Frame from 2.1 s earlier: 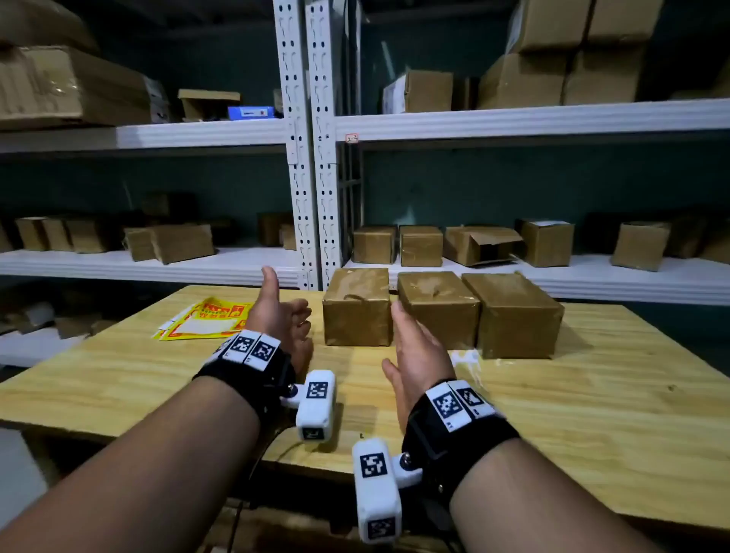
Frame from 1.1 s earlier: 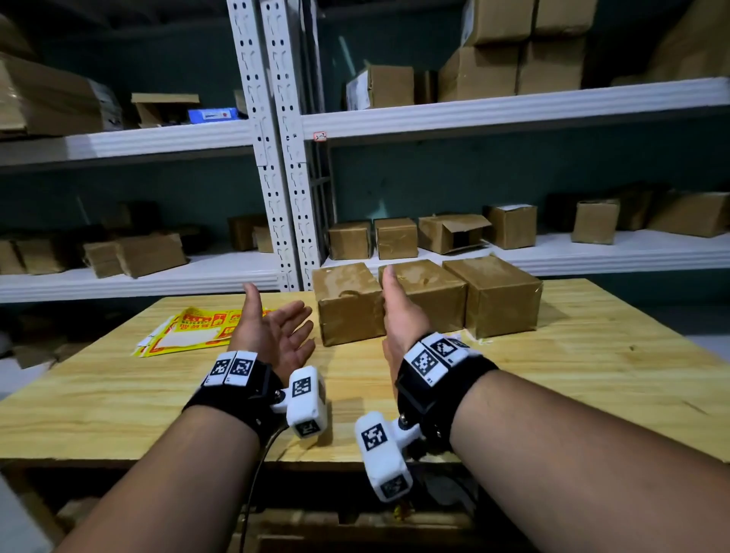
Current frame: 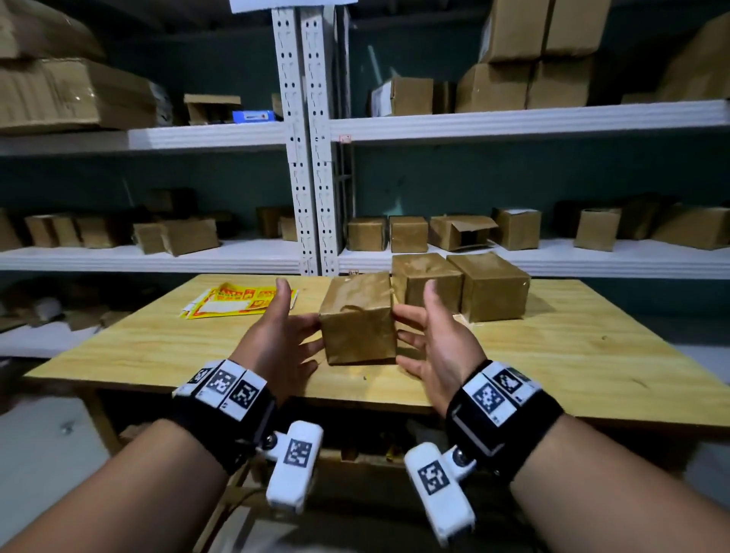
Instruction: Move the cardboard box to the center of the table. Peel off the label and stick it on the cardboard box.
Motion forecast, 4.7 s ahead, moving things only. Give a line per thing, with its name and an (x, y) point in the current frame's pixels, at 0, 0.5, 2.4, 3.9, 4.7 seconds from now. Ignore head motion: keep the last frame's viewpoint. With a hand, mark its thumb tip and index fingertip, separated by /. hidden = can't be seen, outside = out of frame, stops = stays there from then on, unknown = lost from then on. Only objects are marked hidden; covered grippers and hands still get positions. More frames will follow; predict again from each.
small taped cardboard box: (358, 318) (401, 328) stops
label sheet with white backing: (234, 301) (234, 301) (276, 297) (402, 307) (408, 308)
yellow fragile label: hidden hidden hidden (395, 315) (358, 262)
left hand: (285, 277)/(338, 320) (260, 301)/(298, 340) (282, 308)/(269, 286) (399, 331)/(388, 326) (332, 242)/(335, 253)
right hand: (429, 277)/(388, 309) (448, 309)/(421, 329) (471, 294)/(430, 316) (428, 317)/(428, 332) (440, 321)/(439, 333)

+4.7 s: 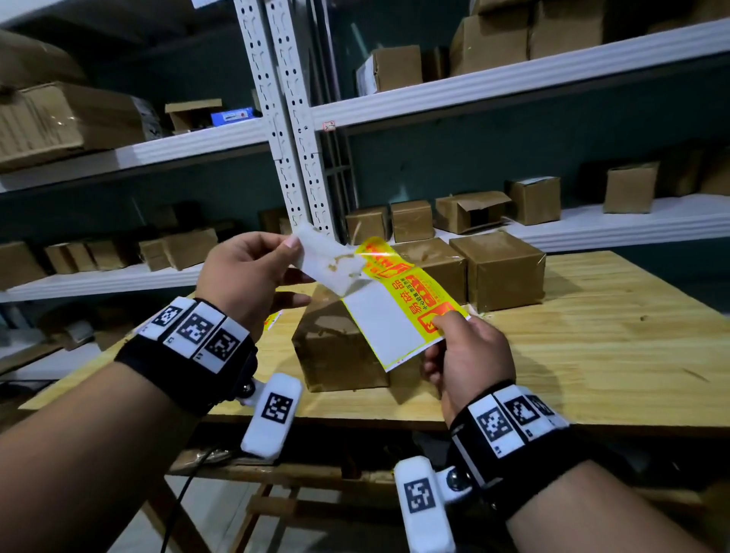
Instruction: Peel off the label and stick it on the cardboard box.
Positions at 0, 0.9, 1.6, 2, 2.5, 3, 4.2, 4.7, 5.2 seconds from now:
small taped cardboard box: (333, 345) (333, 345) (333, 345) (333, 345) (364, 329) (364, 336) (361, 323) (363, 287) (361, 278)
label sheet with white backing: (397, 306) (455, 302) (447, 303) (447, 305) (446, 306) (443, 307) (449, 308) (448, 308) (456, 305)
yellow fragile label: (328, 259) (344, 304) (337, 304) (350, 308) (349, 300) (348, 293) (352, 295) (352, 258) (350, 254)
yellow fragile label: (381, 261) (472, 289) (462, 289) (461, 290) (463, 291) (460, 292) (464, 293) (463, 290) (474, 290)
yellow fragile label: (424, 302) (479, 308) (470, 308) (471, 308) (470, 309) (468, 311) (474, 311) (473, 311) (482, 309)
left hand: (296, 240)/(300, 252) (332, 322)/(339, 309) (329, 314)/(331, 314) (338, 316)/(350, 298) (393, 368)/(360, 292) (381, 374)/(366, 281) (364, 337)/(343, 292) (358, 297)/(352, 256) (353, 286)/(344, 258)
right hand: (432, 318)/(432, 332) (475, 309)/(467, 323) (467, 306)/(461, 322) (466, 308)/(464, 326) (466, 308)/(461, 326) (464, 309)/(461, 330) (469, 310)/(464, 331) (468, 310)/(463, 330) (476, 309)/(471, 321)

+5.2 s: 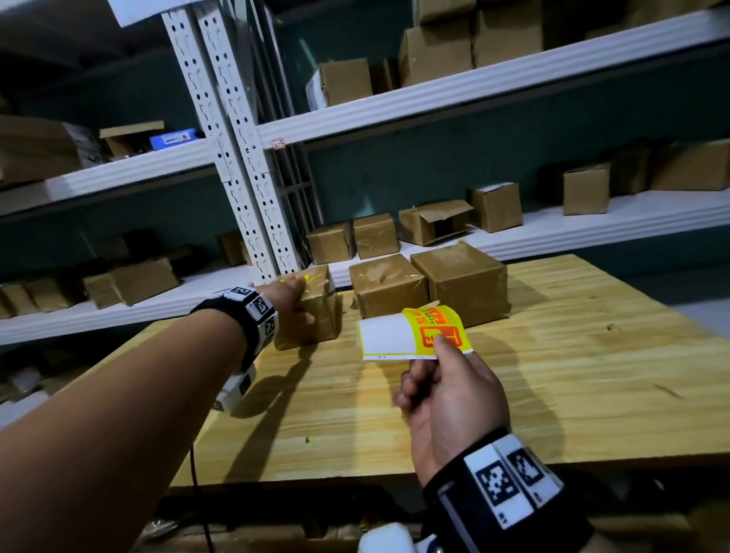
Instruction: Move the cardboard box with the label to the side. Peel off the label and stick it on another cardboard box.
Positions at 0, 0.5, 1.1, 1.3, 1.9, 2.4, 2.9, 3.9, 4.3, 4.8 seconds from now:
small taped cardboard box: (314, 307) (313, 305) (298, 301) stops
small taped cardboard box: (389, 286) (389, 286) (395, 295) (389, 313) (355, 372) (343, 346) stops
label sheet with white backing: (413, 334) (502, 311) (503, 308) (505, 308) (490, 316) (481, 320) (479, 329) (269, 421) (206, 515) (220, 494)
yellow fragile label: (306, 278) (304, 279) (291, 286) stops
yellow fragile label: (430, 316) (519, 288) (522, 287) (524, 288) (510, 296) (504, 302) (502, 312) (252, 343) (219, 443) (232, 427)
yellow fragile label: (440, 336) (534, 309) (537, 307) (538, 307) (521, 315) (511, 329) (505, 346) (325, 441) outside outside
left hand: (311, 314)/(300, 283) (314, 317)/(300, 291) (381, 304)/(383, 286) (372, 319)/(374, 299) (325, 395)/(346, 333) (230, 330)/(226, 316) (223, 342)/(221, 340) (239, 439)/(207, 374) (184, 523)/(148, 446) (189, 513)/(190, 432)
right hand: (435, 337)/(429, 352) (532, 310)/(540, 334) (532, 308)/(536, 331) (535, 309)/(537, 331) (510, 324)/(511, 346) (496, 316)/(541, 323) (488, 333)/(523, 297) (330, 473)/(325, 457) (258, 490)/(255, 450) (255, 490)/(249, 452)

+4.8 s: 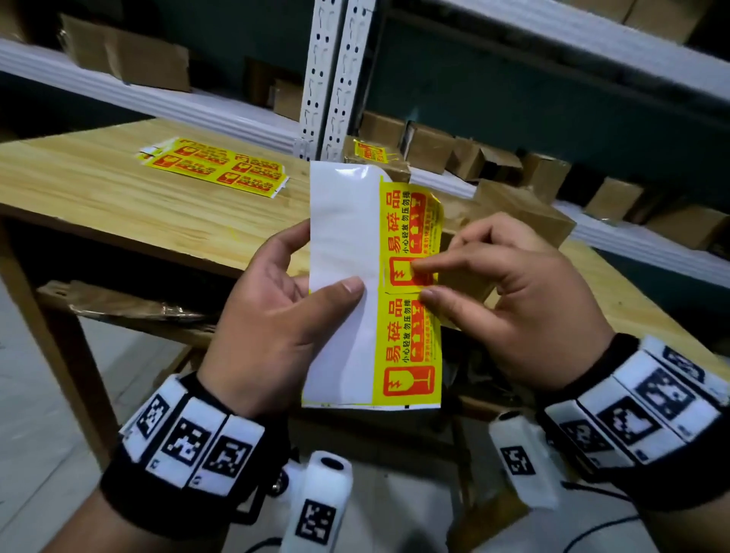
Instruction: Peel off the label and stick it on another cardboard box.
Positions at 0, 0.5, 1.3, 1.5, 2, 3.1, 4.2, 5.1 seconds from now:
label sheet with white backing: (374, 287) (387, 296) (369, 298) (369, 322) (346, 337) (336, 302) (345, 297) (343, 303)
yellow fragile label: (411, 235) (410, 242) (394, 246) (388, 260) (364, 268) (477, 139) (462, 178) (463, 189)
yellow fragile label: (408, 345) (421, 342) (393, 348) (387, 367) (351, 387) (338, 356) (344, 346) (341, 354)
left hand: (356, 289)/(331, 229) (370, 293)/(343, 237) (352, 296)/(346, 244) (380, 308)/(369, 299) (378, 315)/(323, 298) (356, 291)/(307, 270) (357, 285)/(314, 264) (353, 290)/(313, 268)
right hand: (425, 293)/(416, 263) (430, 279)/(432, 281) (428, 266)/(422, 264) (405, 287)/(403, 278) (392, 290)/(398, 272) (512, 171)/(520, 170) (469, 253)/(452, 213) (452, 271)/(433, 209)

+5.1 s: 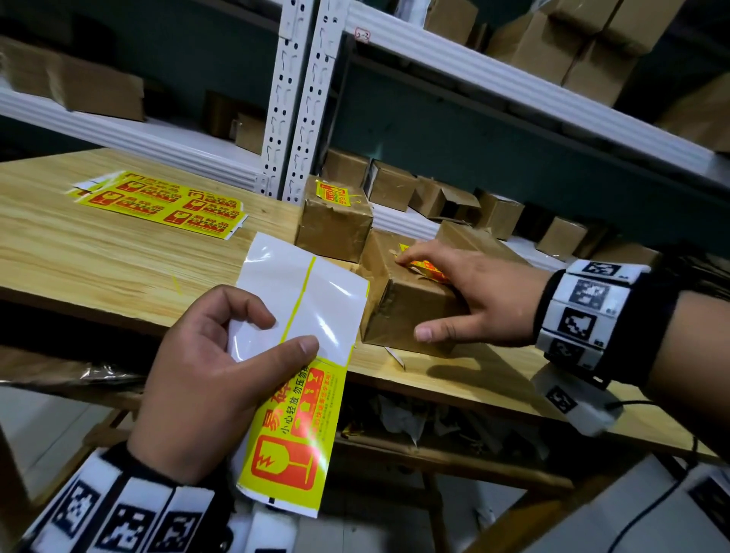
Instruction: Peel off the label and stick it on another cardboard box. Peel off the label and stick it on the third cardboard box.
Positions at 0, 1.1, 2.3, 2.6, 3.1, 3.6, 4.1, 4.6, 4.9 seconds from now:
small taped cardboard box: (408, 296) (411, 292) (389, 234) (392, 239) stops
label sheet with white backing: (298, 371) (314, 388) (288, 348) (298, 348) (295, 328) (255, 300) (264, 309) (294, 327) (311, 315)
yellow fragile label: (424, 265) (422, 268) (392, 208) (396, 214) stops
yellow fragile label: (294, 433) (307, 447) (298, 410) (321, 379) (343, 348) (307, 309) (307, 295) (316, 307) (334, 307)
left hand: (309, 357)/(265, 330) (326, 373)/(281, 343) (318, 356)/(259, 332) (283, 300)/(268, 308) (284, 315)/(268, 294) (233, 295)/(213, 276) (227, 289)/(205, 269) (253, 304)/(254, 287) (325, 348)/(323, 331)
right hand: (416, 331)/(396, 259) (395, 303)/(405, 242) (376, 242)/(394, 207) (379, 205)/(406, 157) (353, 343)/(367, 327) (363, 346)/(361, 352) (335, 351)/(345, 369) (354, 341)/(368, 369) (342, 338)/(349, 366)

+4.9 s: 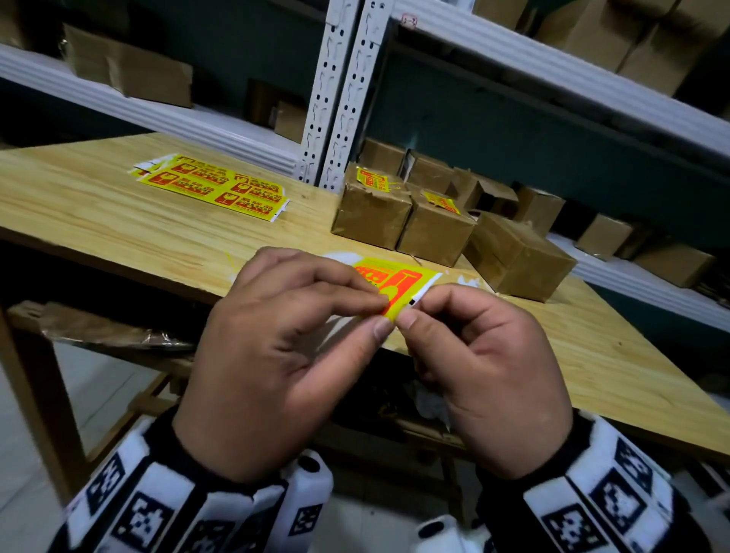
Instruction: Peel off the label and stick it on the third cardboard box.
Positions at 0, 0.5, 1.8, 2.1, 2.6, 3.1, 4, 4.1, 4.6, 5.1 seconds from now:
label sheet with white backing: (371, 291) (359, 311) (375, 308) (372, 298) (379, 295) (367, 329) (389, 266) (391, 278) stops
yellow fragile label: (394, 284) (403, 297) (407, 306) (400, 309) (396, 317) (355, 292) (245, 217) (271, 222) (456, 357) (566, 359)
left hand: (385, 322)/(382, 306) (377, 332)/(381, 313) (379, 339)/(383, 337) (377, 336)/(375, 334) (365, 335)/(367, 339) (322, 292)/(325, 304) (190, 225)/(194, 233) (214, 227)/(221, 236) (390, 285)/(405, 280) (480, 317)/(481, 313)
right hand: (398, 315)/(406, 342) (399, 317)/(399, 342) (399, 336)/(407, 360) (389, 339)/(396, 365) (384, 348)/(388, 368) (396, 347)/(409, 367) (452, 305)/(453, 317) (456, 308)/(462, 318) (481, 256)/(437, 341) (618, 348)/(571, 365)

